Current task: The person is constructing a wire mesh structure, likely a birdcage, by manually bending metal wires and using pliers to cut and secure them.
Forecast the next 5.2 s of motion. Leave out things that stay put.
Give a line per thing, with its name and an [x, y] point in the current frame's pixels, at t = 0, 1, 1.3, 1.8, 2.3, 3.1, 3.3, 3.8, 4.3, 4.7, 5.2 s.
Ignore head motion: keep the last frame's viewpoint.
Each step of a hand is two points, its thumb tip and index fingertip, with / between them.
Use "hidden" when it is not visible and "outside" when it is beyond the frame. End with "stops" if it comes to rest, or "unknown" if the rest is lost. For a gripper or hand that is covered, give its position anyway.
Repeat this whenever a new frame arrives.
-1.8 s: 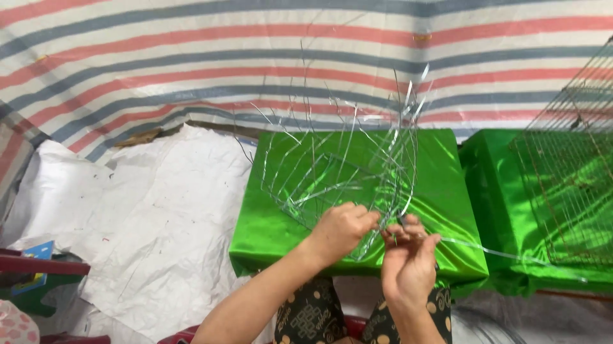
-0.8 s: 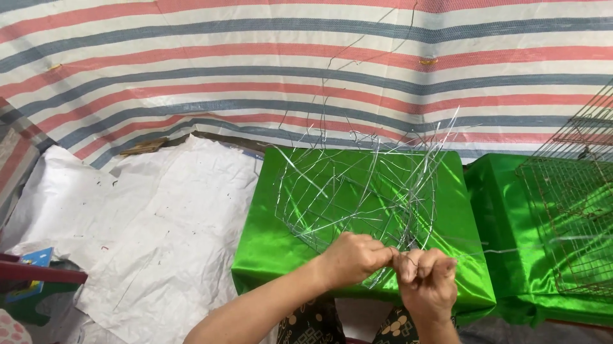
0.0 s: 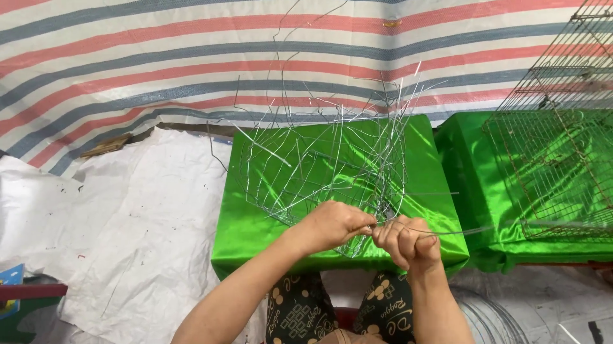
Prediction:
silver wire cage frame: [328, 177] [324, 179] [322, 179] [326, 176] [320, 173] [325, 166] [323, 161] [324, 156] [324, 155] [324, 154] [325, 150]
red-and-black-handled pliers: [390, 216] [390, 216] [390, 216] [390, 216] [390, 216] [397, 237] [404, 244] [400, 236] [399, 221] [399, 233] [396, 242]
left hand: [374, 229]/[374, 227] [355, 227]/[367, 229] [355, 221]/[346, 237] [356, 222]/[347, 229] [358, 208]/[349, 219] [368, 204]/[374, 197] [367, 202]/[374, 196] [364, 201]/[370, 198] [364, 202]/[367, 197] [368, 199]/[370, 201] [362, 199]/[377, 181]
right hand: [439, 241]/[416, 261] [410, 270]/[392, 276] [406, 188]/[390, 231] [351, 229]/[352, 198] [354, 201]/[356, 204] [392, 262]/[404, 256] [406, 264]/[408, 269] [403, 251]/[403, 235] [417, 220]/[417, 225] [413, 253]/[407, 236] [398, 273]/[392, 244]

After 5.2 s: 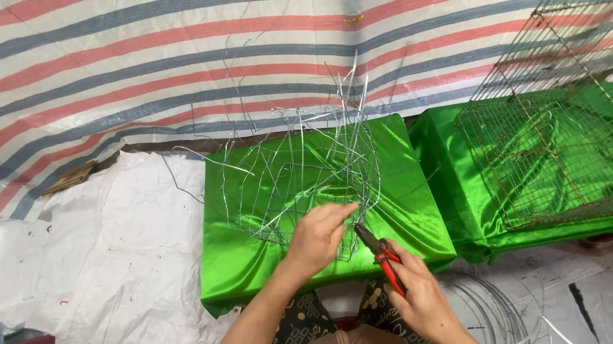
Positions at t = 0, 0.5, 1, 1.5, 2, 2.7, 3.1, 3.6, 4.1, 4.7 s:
silver wire cage frame: [299, 178] [306, 175] [316, 173] [319, 171] [320, 167] [318, 166] [308, 171] [301, 183] [297, 176] [294, 171]
red-and-black-handled pliers: [383, 254] [363, 259] [358, 252] [357, 252] [358, 249] [360, 253] [366, 253] [394, 215] [389, 216] [400, 230]
left hand: [343, 223]/[356, 204] [355, 208]/[357, 212] [355, 206]/[361, 209] [355, 208]/[364, 208] [355, 204]/[356, 225] [354, 206]/[363, 208] [343, 223]/[344, 211] [347, 216]/[342, 208] [346, 214]/[343, 208] [342, 215]/[345, 213]
right hand: [389, 289]/[379, 260] [379, 301]/[354, 269] [381, 292]/[356, 265] [383, 289]/[349, 267] [380, 286]/[359, 269] [387, 291]/[346, 263] [385, 294]/[365, 280] [408, 220]/[400, 210] [417, 221]/[404, 215] [438, 258]/[412, 239]

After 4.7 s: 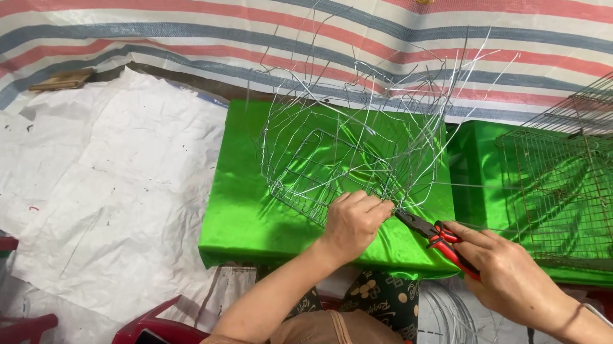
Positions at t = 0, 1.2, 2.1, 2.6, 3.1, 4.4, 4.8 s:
silver wire cage frame: [350, 148] [350, 153] [357, 158] [365, 157] [391, 159] [341, 149] [338, 145]
red-and-black-handled pliers: [437, 237] [429, 249] [412, 260] [393, 256] [393, 255] [433, 220] [423, 210]
left hand: [386, 208]/[391, 207] [391, 218]/[395, 205] [446, 175]/[438, 177] [458, 179]/[451, 180] [412, 226]/[436, 219] [379, 203]/[383, 198] [376, 203]/[377, 197]
right hand: [471, 275]/[449, 249] [433, 282]/[419, 253] [407, 301]/[407, 285] [403, 308]/[373, 266] [401, 305]/[392, 278] [457, 254]/[429, 227] [458, 231]/[419, 211]

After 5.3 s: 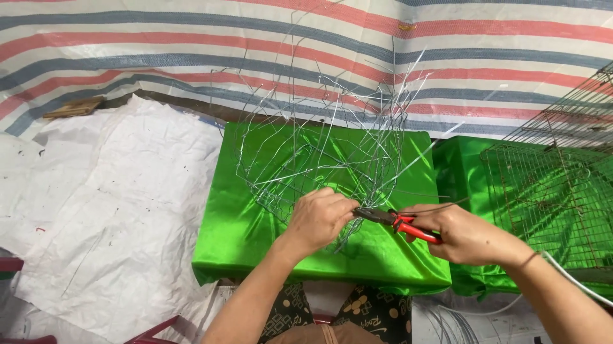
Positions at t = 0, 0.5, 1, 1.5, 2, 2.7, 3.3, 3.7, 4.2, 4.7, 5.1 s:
silver wire cage frame: [318, 161] [321, 160] [324, 161] [326, 165] [325, 164] [327, 162] [330, 157] [334, 162] [341, 162] [345, 161] [348, 159]
red-and-black-handled pliers: [398, 223] [390, 224] [392, 218] [375, 252] [374, 250] [374, 248] [366, 247] [367, 250] [364, 249] [375, 247] [370, 246]
left hand: [353, 214]/[355, 207] [353, 204]/[356, 206] [362, 201]/[360, 200] [358, 211]/[365, 205] [362, 213]/[367, 206] [364, 212]/[364, 211] [358, 209]/[369, 208] [375, 210]/[379, 208] [380, 209]/[369, 201] [375, 205]/[361, 212] [381, 201]/[364, 211]
right hand: [429, 242]/[401, 231] [394, 233]/[400, 232] [395, 224]/[398, 226] [377, 304]/[366, 276] [381, 297]/[378, 275] [379, 291]/[382, 279] [354, 277]/[355, 275] [360, 290]/[359, 279] [357, 294]/[351, 267] [379, 287]/[367, 270] [366, 288]/[367, 278]

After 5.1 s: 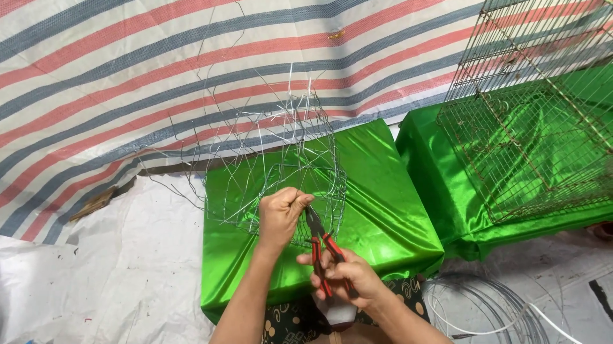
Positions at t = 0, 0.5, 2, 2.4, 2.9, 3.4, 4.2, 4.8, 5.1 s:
silver wire cage frame: [276, 170] [267, 176] [265, 178] [265, 178] [268, 177] [268, 177] [262, 185] [270, 185] [272, 187]
red-and-black-handled pliers: [321, 239] [350, 219] [329, 207] [335, 204] [324, 206] [335, 212] [341, 208] [356, 232] [328, 255]
left hand: [311, 196]/[304, 209] [311, 200]/[311, 209] [304, 204]/[309, 215] [300, 204]/[307, 215] [292, 203]/[303, 215] [299, 207]/[311, 212] [304, 210]/[317, 213] [307, 214]/[307, 211] [307, 218]/[314, 213]
right hand: [327, 277]/[325, 269] [354, 228]/[353, 212] [359, 204]/[346, 196] [362, 206]/[353, 194] [368, 200]/[336, 192] [347, 219]/[357, 213] [363, 211]/[359, 206] [372, 259]/[358, 241] [332, 298]/[329, 279]

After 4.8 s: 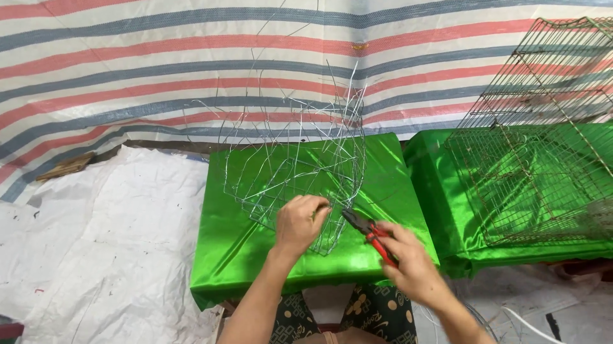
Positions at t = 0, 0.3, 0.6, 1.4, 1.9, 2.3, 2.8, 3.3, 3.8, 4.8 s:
silver wire cage frame: [295, 174] [298, 177] [296, 179] [317, 174] [326, 174] [335, 172] [326, 172] [334, 173] [325, 178] [312, 179]
red-and-black-handled pliers: [373, 233] [348, 250] [336, 251] [330, 246] [337, 246] [333, 249] [338, 237] [341, 242] [363, 247] [363, 229]
left hand: [327, 208]/[328, 206] [329, 212]/[335, 209] [339, 215]/[339, 201] [345, 204]/[349, 205] [356, 202]/[357, 206] [366, 210]/[358, 207] [345, 188]/[351, 198] [357, 193]/[361, 203] [358, 193]/[362, 202] [352, 193]/[356, 196]
right hand: [385, 261]/[373, 242] [348, 292]/[347, 274] [335, 295]/[332, 272] [319, 292]/[322, 264] [319, 276]/[326, 269] [311, 265]/[316, 259] [324, 269]/[329, 262] [328, 283]/[329, 267] [359, 272]/[360, 257] [363, 244]/[366, 241]

